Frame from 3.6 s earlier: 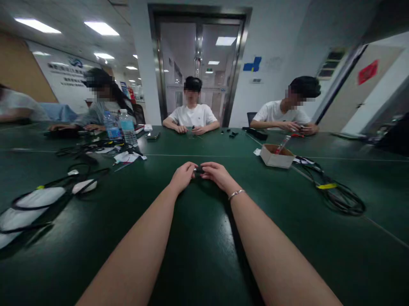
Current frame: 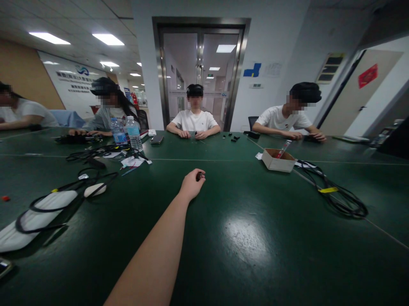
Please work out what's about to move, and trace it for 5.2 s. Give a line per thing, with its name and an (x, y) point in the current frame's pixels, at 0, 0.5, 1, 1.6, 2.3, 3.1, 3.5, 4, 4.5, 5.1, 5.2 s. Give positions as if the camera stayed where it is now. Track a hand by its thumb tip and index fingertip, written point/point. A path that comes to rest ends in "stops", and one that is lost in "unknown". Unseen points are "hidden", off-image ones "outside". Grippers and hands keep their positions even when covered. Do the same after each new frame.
left hand: (204, 179)/(205, 173) (203, 176)/(204, 174) (205, 176)/(206, 175) (200, 172)/(199, 169) (199, 169)/(197, 169) (199, 171)/(196, 168) (199, 170)/(197, 169) (198, 168)/(197, 169) (196, 166)/(195, 170) stops

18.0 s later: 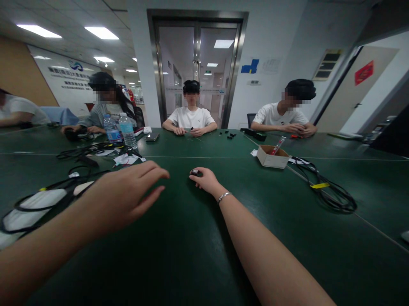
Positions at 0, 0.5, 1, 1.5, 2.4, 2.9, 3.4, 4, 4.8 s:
left hand: (159, 189)/(162, 180) (193, 169)/(193, 168) (192, 170)/(190, 170) (191, 166)/(187, 170) (190, 166)/(189, 171) (188, 166)/(189, 172) (190, 167)/(189, 171) (191, 170)/(192, 168) (189, 169)/(192, 168)
right hand: (190, 177)/(190, 174) (191, 178)/(192, 174) (199, 170)/(198, 167) stops

